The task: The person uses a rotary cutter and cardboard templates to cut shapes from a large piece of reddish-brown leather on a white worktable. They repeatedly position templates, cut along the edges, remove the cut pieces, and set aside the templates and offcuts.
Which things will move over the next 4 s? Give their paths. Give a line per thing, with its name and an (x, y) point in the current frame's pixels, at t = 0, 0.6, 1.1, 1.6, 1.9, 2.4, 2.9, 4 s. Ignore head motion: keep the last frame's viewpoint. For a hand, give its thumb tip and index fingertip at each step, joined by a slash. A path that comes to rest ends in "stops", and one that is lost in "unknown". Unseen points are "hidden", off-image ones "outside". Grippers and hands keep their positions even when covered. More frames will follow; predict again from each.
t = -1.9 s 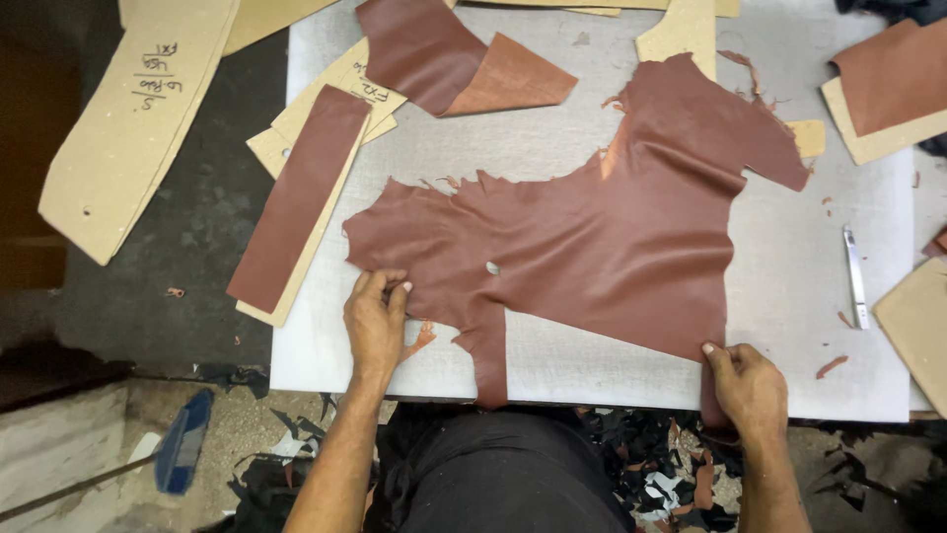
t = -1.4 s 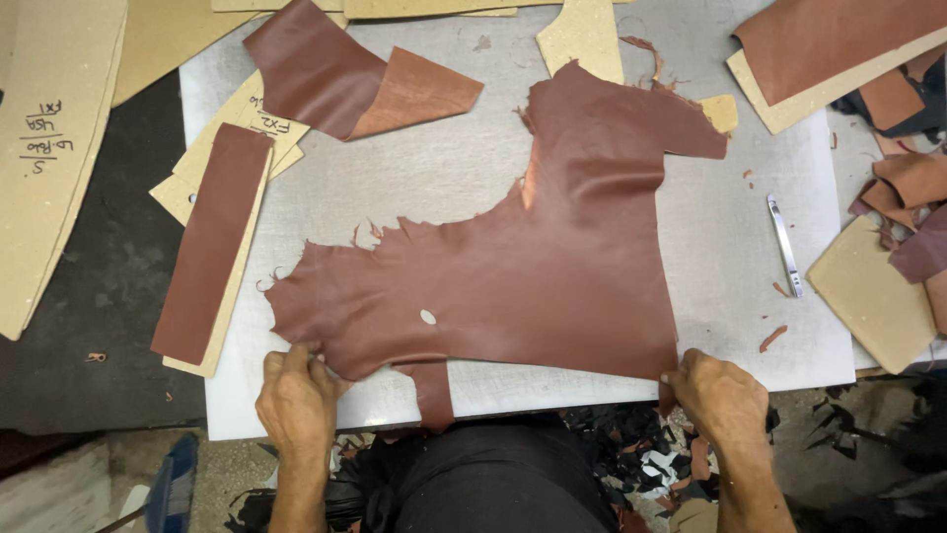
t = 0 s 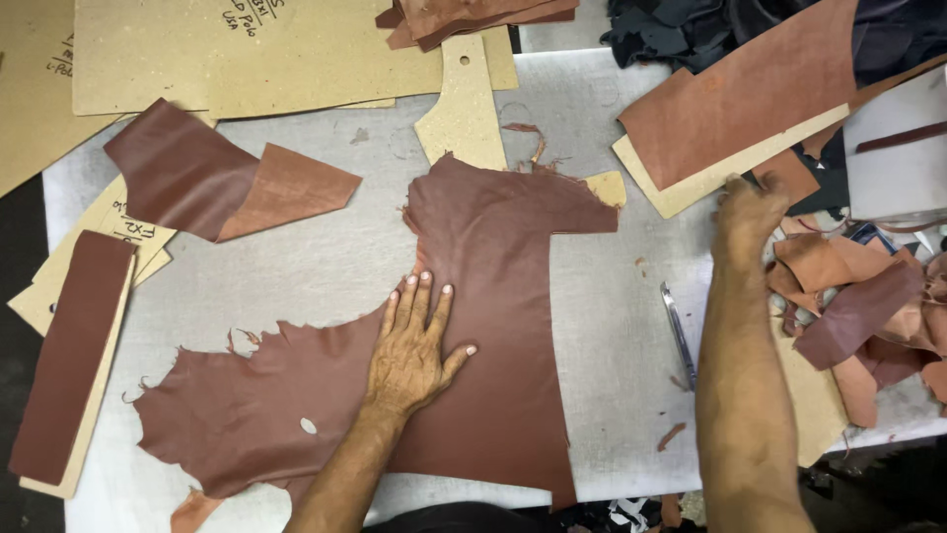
large reddish-brown leather hide: (436, 363) (450, 359) (407, 389) (376, 386) (401, 388) (399, 375) stops
notched cardboard template: (732, 166) (683, 273) (658, 392) (479, 380) (466, 393) (469, 398) (462, 403) (467, 394)
left hand: (474, 347)/(446, 285) (512, 366)/(483, 306) (364, 458)/(335, 399) (345, 496)/(328, 471) (331, 492)/(330, 481) (365, 452)/(355, 421) (366, 447)/(356, 418) (362, 445)/(351, 415)
right hand: (738, 159)/(759, 146) (731, 277)/(716, 276) (642, 433)/(644, 407) (504, 453)/(506, 441) (520, 462)/(535, 433) (530, 461)/(546, 436) (534, 462)/(544, 440) (550, 437)/(555, 423)

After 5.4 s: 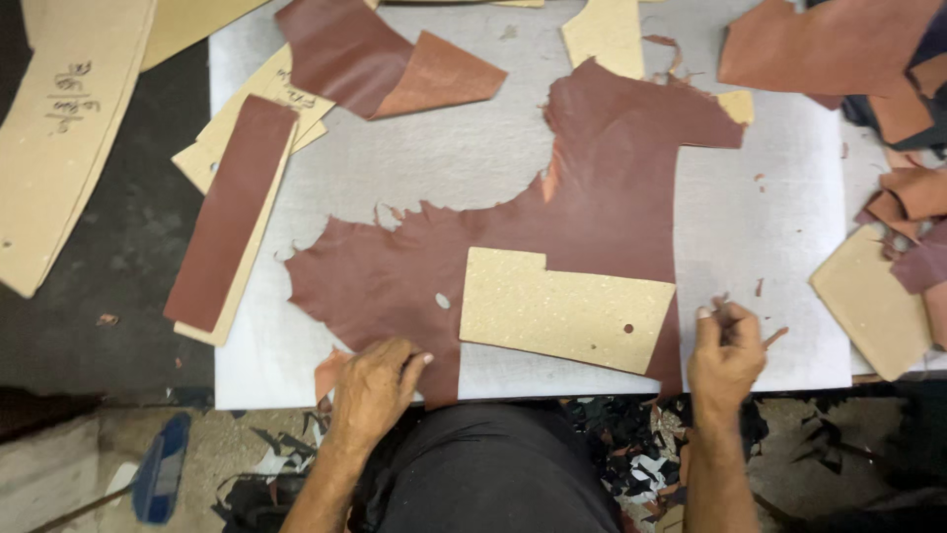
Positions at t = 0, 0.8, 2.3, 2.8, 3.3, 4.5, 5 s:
large reddish-brown leather hide: (555, 237) (580, 234) stops
notched cardboard template: (565, 311) (565, 311) (565, 311) (565, 311) (402, 107) stops
long curved cardboard template: outside outside hidden (648, 306) (594, 267) (517, 280) (539, 279)
flat metal cutting knife: (724, 318) (731, 234) (648, 431) (810, 394) (745, 331) (641, 393) (639, 384)
left hand: (424, 356)/(410, 356) (439, 288)/(427, 244) unknown
right hand: (708, 313)/(715, 305) (714, 239)/(722, 235) (632, 422)/(642, 415) (781, 357)/(784, 343) (699, 320)/(705, 314) (645, 388)/(647, 364) (641, 386)/(644, 359)

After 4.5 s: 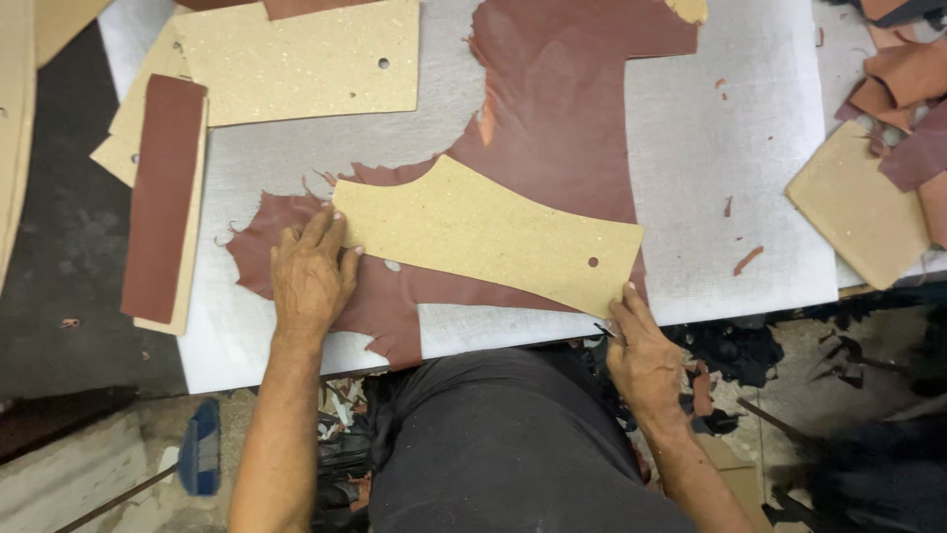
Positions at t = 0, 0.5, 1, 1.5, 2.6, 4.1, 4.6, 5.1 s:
notched cardboard template: (300, 62) (300, 62) (300, 62) (300, 62) (304, 55) (573, 217) (585, 192) (583, 200)
long curved cardboard template: (485, 234) (497, 236) (479, 253) (288, 127) (797, 101) stops
flat metal cutting knife: (611, 333) (616, 323) (615, 327) (597, 324) hidden (622, 339) (580, 376) (624, 302)
left hand: (358, 252)/(343, 218) (364, 242)/(343, 215) (334, 253)/(324, 234) (393, 308)/(395, 289) (282, 110)/(213, 86) (593, 263)/(562, 180) (584, 254)/(570, 164) (581, 257)/(568, 166)
right hand: (620, 327)/(620, 302) (620, 326)/(620, 298) (617, 331)/(617, 301) (569, 319)/(571, 288) (717, 220)/(730, 218) (616, 322)/(620, 305) (575, 364)/(581, 337) (631, 292)/(631, 277)

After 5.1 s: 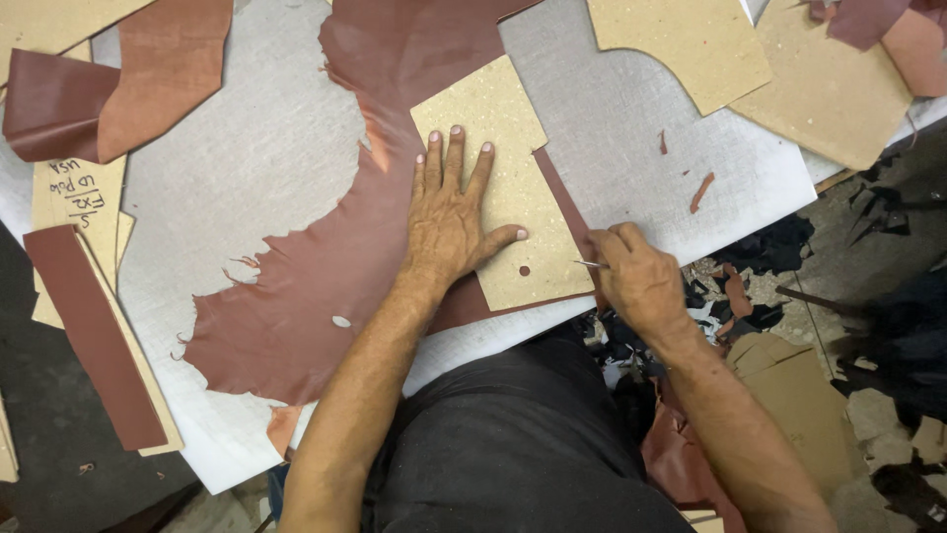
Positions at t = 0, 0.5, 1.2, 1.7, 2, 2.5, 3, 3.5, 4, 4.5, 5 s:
notched cardboard template: (503, 188) (504, 185) (507, 194) (503, 192) (499, 193) (500, 197) (500, 198) (515, 218) (514, 213) (505, 204) (510, 183)
flat metal cutting knife: (595, 265) (607, 248) (586, 309) (591, 311) (595, 315) (596, 322) (665, 215) (492, 96) (599, 50) (540, 117) (475, 134)
left hand: (532, 238)/(488, 147) (531, 234)/(485, 142) (526, 232)/(483, 146) (511, 227)/(472, 140) (506, 229)/(470, 142) (507, 232)/(468, 149) (537, 219)/(502, 136) (555, 216)/(528, 150) (556, 218)/(532, 146) (536, 229)/(520, 114) (533, 166)/(537, 100)
right hand: (599, 252)/(594, 237) (621, 237)/(620, 227) (585, 291)/(581, 269) (577, 294)/(579, 267) (581, 296)/(579, 272) (577, 298)/(577, 274) (663, 218)/(647, 191) (491, 125)/(455, 110) (592, 68)/(551, 61) (550, 138)/(541, 102) (503, 247)/(506, 220)

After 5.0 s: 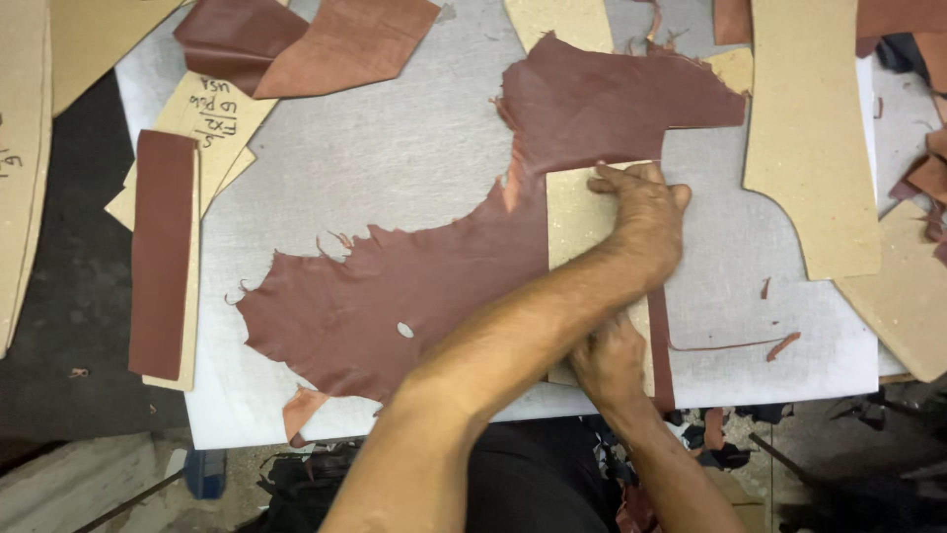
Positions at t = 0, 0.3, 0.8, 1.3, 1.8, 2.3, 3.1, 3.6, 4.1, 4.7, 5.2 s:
notched cardboard template: (595, 259) (609, 258) (610, 269) (605, 265) (595, 264) (586, 269) (592, 271) stops
flat metal cutting knife: (588, 206) (551, 200) (563, 411) (573, 387) (695, 399) (757, 368) (642, 281) (651, 415) (686, 279) (684, 254) (677, 248)
left hand: (625, 254)/(651, 198) (597, 241)/(626, 202) (610, 270)/(655, 190) (600, 325)/(648, 208) (593, 326)/(638, 213) (588, 323)/(633, 214) (606, 313)/(628, 206) (603, 304)/(631, 206) (605, 317)/(630, 207) (599, 314)/(627, 212) (606, 313)/(630, 203)
right hand: (572, 317)/(585, 294) (550, 218)/(558, 188) (566, 428)/(569, 400) (601, 408)/(582, 383) (733, 425)/(710, 392) (741, 377)/(741, 365) (645, 302)/(648, 272) (646, 428)/(654, 399) (718, 287)/(694, 276) (692, 260)/(659, 251) (702, 266)/(697, 241)

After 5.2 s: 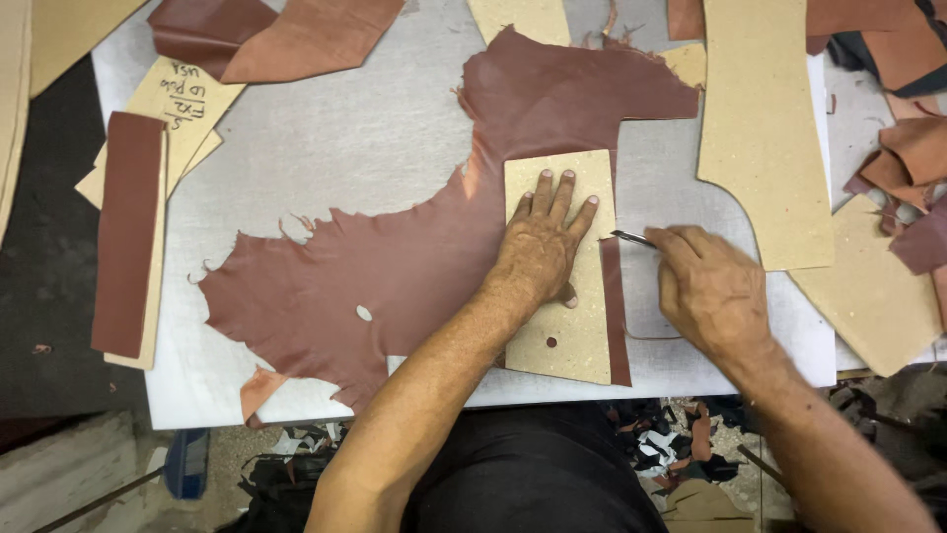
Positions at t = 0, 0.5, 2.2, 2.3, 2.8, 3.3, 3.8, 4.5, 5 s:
notched cardboard template: (559, 266) (541, 302) hidden hidden hidden hidden hidden hidden hidden
flat metal cutting knife: (639, 240) (626, 375) hidden hidden (704, 191) (668, 9) (538, 96) (515, 222) (636, 208)
notched tan-backed leather panel: (829, 15) (829, 15) (829, 15) (829, 15) (829, 15) outside outside (468, 139) outside
notched reddish-brown leather panel: hidden (588, 315) (562, 274) (562, 267) (555, 268) (582, 242) (469, 213) hidden hidden
narrow leather offcut strip: (616, 311) (625, 333) hidden hidden hidden hidden hidden hidden hidden
left hand: (571, 304)/(595, 196) (535, 280)/(541, 197) (540, 171)/(533, 156) (558, 166)/(548, 146) (559, 190)/(549, 170) (559, 181)/(550, 183) (395, 250)/(382, 228) (381, 240)/(382, 221) outside
right hand: (663, 257)/(659, 233) (625, 394)/(629, 378) outside (687, 459)/(694, 462) (720, 206)/(722, 183) (684, 14)/outside (539, 94)/(513, 86) (521, 207)/(515, 179) (646, 193)/(649, 179)

